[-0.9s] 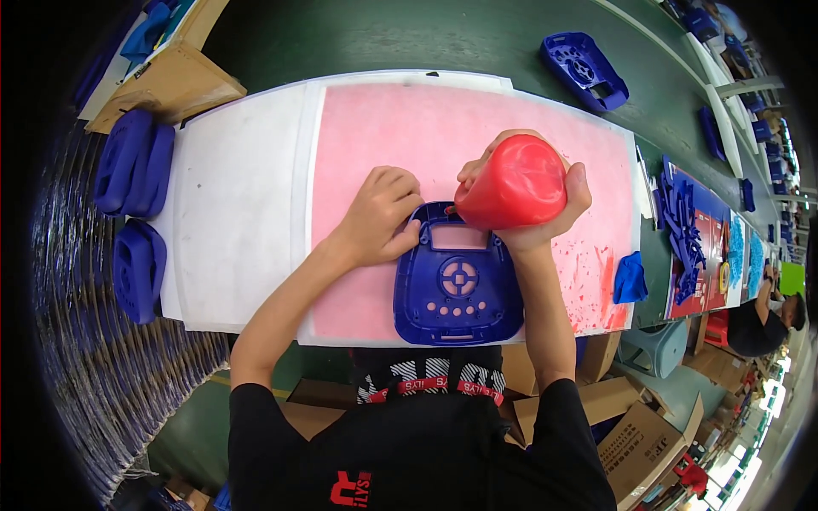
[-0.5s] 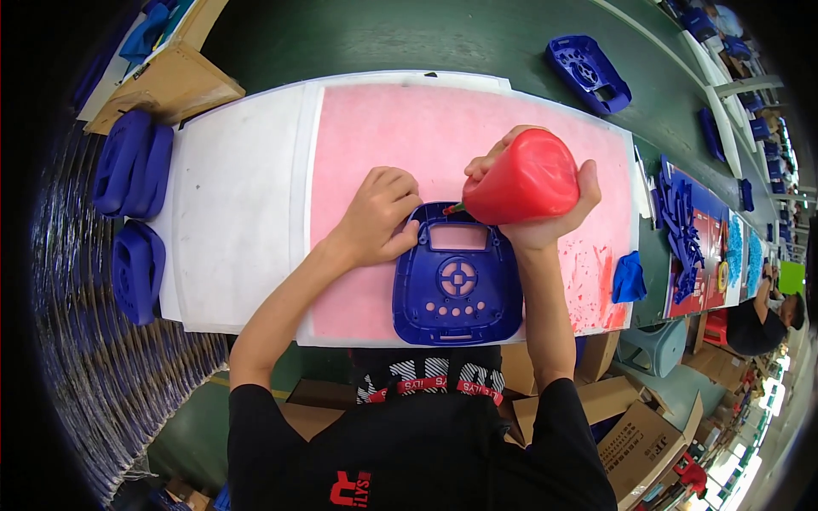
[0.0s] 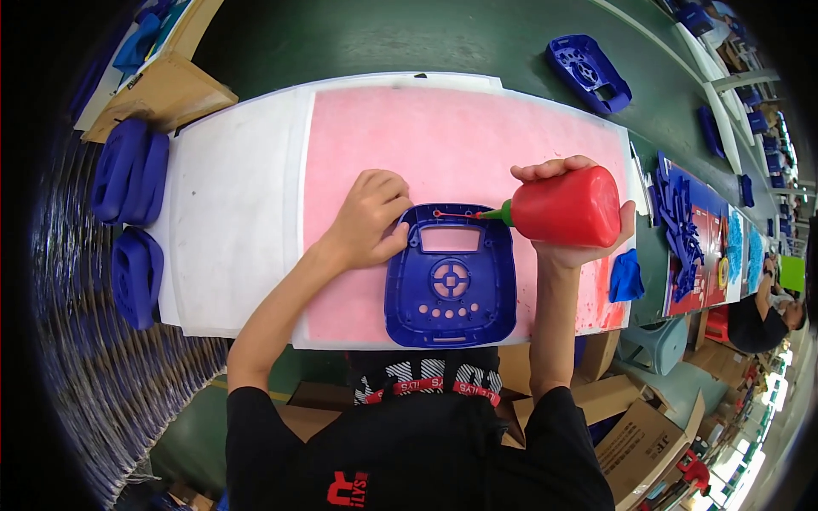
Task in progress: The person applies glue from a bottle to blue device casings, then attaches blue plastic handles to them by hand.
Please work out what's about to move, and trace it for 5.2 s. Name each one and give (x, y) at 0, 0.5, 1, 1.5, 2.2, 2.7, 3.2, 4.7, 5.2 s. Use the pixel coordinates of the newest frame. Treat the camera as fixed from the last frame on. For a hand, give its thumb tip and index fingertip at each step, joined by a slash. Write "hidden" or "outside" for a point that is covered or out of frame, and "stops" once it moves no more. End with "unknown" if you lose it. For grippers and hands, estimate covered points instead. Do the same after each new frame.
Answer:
red glue bottle with green nozzle: (560, 208) (544, 205) (522, 191) (532, 196) (542, 201) (539, 216) (553, 207) (605, 209) (605, 209)
right hand: (636, 206)/(570, 162) (620, 199)/(542, 158) (585, 173)/(505, 149) (594, 181)/(519, 159) (614, 188)/(531, 162) (607, 218)/(541, 176) (534, 212)/(562, 184) (623, 232)/(606, 207) (681, 255)/(691, 245)

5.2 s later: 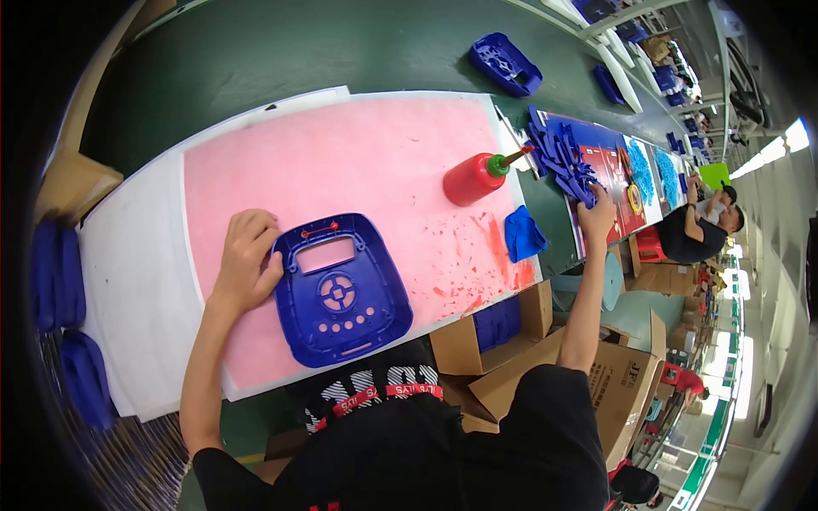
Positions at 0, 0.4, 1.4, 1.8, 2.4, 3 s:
small blue plastic handle: hidden (615, 188) (459, 227) (387, 171) (319, 230) (318, 230)
left hand: (280, 259)/(275, 240) (291, 254)/(287, 238) (295, 256)/(289, 238) stops
right hand: (585, 197)/(593, 185) (624, 199)/(627, 194) (490, 196)/(482, 203) (394, 189)/(377, 173) (332, 237)/(323, 215) (352, 242)/(322, 216)

